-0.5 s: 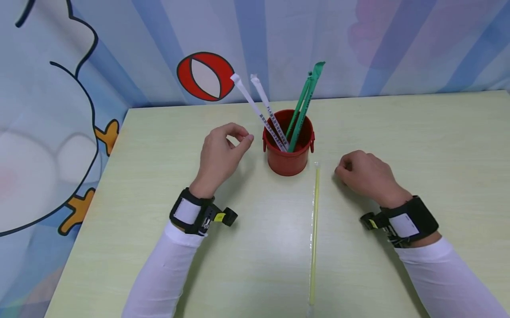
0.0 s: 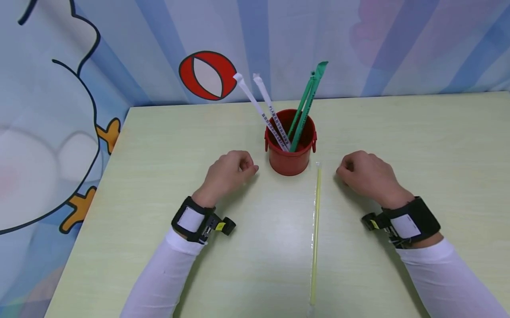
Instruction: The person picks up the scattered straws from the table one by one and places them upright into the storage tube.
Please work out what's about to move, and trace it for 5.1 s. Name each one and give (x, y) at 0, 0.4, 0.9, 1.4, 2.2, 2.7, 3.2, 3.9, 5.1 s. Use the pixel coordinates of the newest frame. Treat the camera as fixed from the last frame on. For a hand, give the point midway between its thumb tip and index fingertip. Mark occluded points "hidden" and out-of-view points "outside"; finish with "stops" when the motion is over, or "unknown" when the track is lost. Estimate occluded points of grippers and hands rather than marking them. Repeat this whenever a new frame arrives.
yellow wrapped straw: (316, 235) (316, 235) (316, 235) (315, 235) (317, 234) (322, 230) (326, 224) (328, 203) (337, 150)
left hand: (254, 169) (255, 180) stops

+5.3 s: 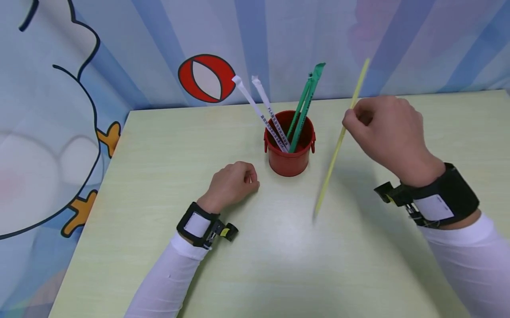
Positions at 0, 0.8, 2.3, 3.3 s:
yellow wrapped straw: (339, 143) (355, 99) (342, 72) (319, 101)
right hand: (343, 123) (357, 86) (348, 59) (316, 99)

